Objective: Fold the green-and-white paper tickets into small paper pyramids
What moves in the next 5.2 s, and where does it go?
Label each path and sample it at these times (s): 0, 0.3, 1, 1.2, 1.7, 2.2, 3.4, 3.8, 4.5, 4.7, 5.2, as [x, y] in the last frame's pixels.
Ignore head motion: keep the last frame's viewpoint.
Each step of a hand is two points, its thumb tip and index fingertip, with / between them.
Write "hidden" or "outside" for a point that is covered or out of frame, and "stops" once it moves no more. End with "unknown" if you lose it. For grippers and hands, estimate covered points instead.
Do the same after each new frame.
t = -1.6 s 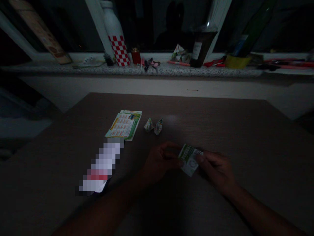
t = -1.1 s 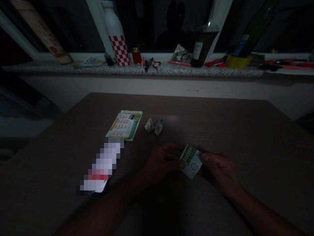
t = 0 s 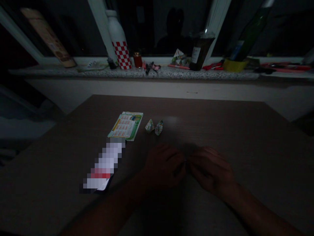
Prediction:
green-and-white folded paper ticket: [186, 161] [184, 157] [186, 154] [186, 154] [188, 157] [185, 158] [183, 158] [179, 162] [183, 159] stops
left hand: [184, 165]/[184, 163] [182, 161]/[179, 163] [179, 159]/[182, 152] [179, 159]/[181, 159] [182, 165]/[183, 169] [178, 162]/[182, 163] [178, 152]/[179, 157] [177, 148]/[178, 155] [180, 168]/[183, 169] [178, 171]/[181, 170] [174, 170]/[182, 168]
right hand: [191, 165]/[186, 162] [190, 165]/[186, 163] [194, 159]/[190, 157] [193, 158]/[191, 156] [192, 156]/[191, 158] [195, 153]/[194, 152] [189, 157]/[189, 153] [186, 162]/[181, 155] [189, 157]/[193, 165] [187, 159]/[193, 167] [188, 161]/[183, 157]

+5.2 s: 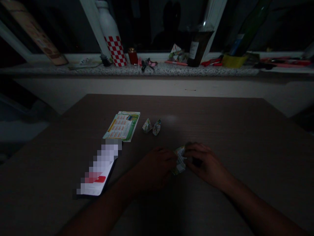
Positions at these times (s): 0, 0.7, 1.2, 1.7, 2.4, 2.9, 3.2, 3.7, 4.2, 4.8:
left hand: [173, 172]/[181, 169] [172, 160]/[171, 162] [173, 159]/[171, 160] [173, 159]/[171, 159] [173, 159]/[171, 159] [178, 162]/[170, 158] [183, 164]/[170, 158] [170, 162]/[162, 158] [166, 160]/[168, 157] [178, 161]/[178, 162]
right hand: [187, 162]/[182, 157] [187, 166]/[180, 158] [184, 164]/[180, 158] [186, 166]/[180, 159] [187, 166]/[178, 158] [187, 166]/[177, 158] [187, 166]/[177, 158] [187, 166]/[177, 158] [188, 168]/[176, 159] [188, 164]/[184, 162]

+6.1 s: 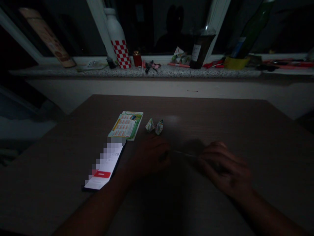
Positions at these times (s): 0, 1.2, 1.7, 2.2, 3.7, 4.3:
green-and-white folded paper ticket: [184, 154] hidden [178, 156] [183, 156] [181, 160] [181, 161]
left hand: [167, 155]/[168, 154] [180, 162]/[183, 161] [174, 154]/[177, 151] [174, 157]/[181, 147] [178, 167]/[180, 163] [173, 160]/[174, 158]
right hand: [201, 161]/[199, 160] [188, 157]/[189, 162] [194, 154]/[194, 156] [189, 154]/[188, 156] [185, 170]/[181, 164] [187, 162]/[182, 161]

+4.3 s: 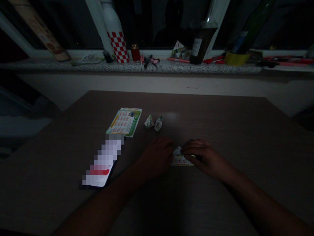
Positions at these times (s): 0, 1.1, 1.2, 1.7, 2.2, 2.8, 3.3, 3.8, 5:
green-and-white folded paper ticket: [180, 157] [179, 157] [179, 157] [179, 157] [178, 157] [181, 157] [183, 155] [182, 149] [183, 149]
left hand: [173, 156]/[173, 155] [172, 155]/[171, 153] [175, 156]/[172, 153] [176, 159]/[169, 153] [167, 157]/[162, 153] [173, 158]/[173, 152] [178, 158]/[177, 156] [182, 156]/[179, 146] [178, 149]/[173, 147]
right hand: [186, 158]/[182, 157] [181, 158]/[181, 157] [181, 157]/[181, 157] [182, 158]/[180, 157] [189, 159]/[181, 155] [193, 159]/[183, 149] [186, 157]/[182, 148] [185, 154]/[186, 144] [188, 150]/[189, 135]

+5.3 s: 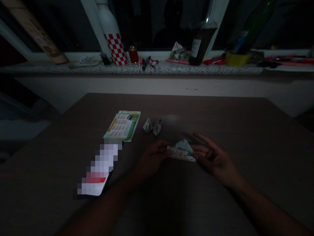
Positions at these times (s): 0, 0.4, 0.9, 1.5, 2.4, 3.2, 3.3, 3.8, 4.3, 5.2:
green-and-white folded paper ticket: [182, 151] [184, 156] [184, 153] [184, 154] [179, 161] [179, 167] [179, 167] [178, 164] [182, 158] [189, 150]
left hand: [173, 152]/[174, 148] [169, 145]/[168, 139] [174, 153]/[172, 147] [170, 149]/[170, 146] [183, 161]/[183, 161] [186, 167]/[183, 168] [186, 167]/[183, 168] [183, 164]/[181, 164] [186, 166]/[185, 159] [176, 150]/[176, 150]
right hand: [195, 155]/[193, 135] [199, 153]/[196, 136] [197, 151]/[196, 138] [200, 151]/[194, 142] [191, 161]/[187, 158] [191, 165]/[194, 174] [190, 165]/[194, 174] [198, 157]/[195, 164] [193, 157]/[192, 161] [201, 150]/[201, 147]

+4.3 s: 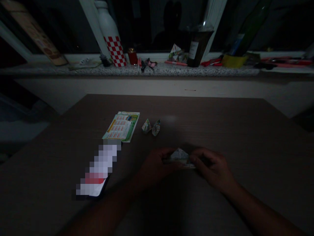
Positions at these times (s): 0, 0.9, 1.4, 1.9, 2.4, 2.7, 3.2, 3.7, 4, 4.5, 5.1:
green-and-white folded paper ticket: [180, 158] [187, 150] [185, 152] [184, 153] [184, 155] [183, 156] [181, 158] [183, 154] [185, 156] [181, 150] [181, 154]
left hand: [184, 165]/[183, 159] [174, 151]/[175, 150] [177, 152]/[178, 158] [176, 152]/[178, 161] [176, 155]/[177, 164] [176, 156]/[181, 161] [177, 155]/[184, 153] [177, 161]/[177, 142] [181, 165]/[184, 160] [174, 155]/[175, 154] [175, 157]/[175, 156]
right hand: [191, 157]/[190, 161] [199, 150]/[199, 147] [197, 153]/[196, 149] [195, 152]/[195, 149] [196, 152]/[197, 147] [195, 153]/[196, 148] [191, 157]/[191, 150] [194, 153]/[194, 148] [193, 153]/[192, 149] [190, 153]/[187, 147] [188, 155]/[187, 154]

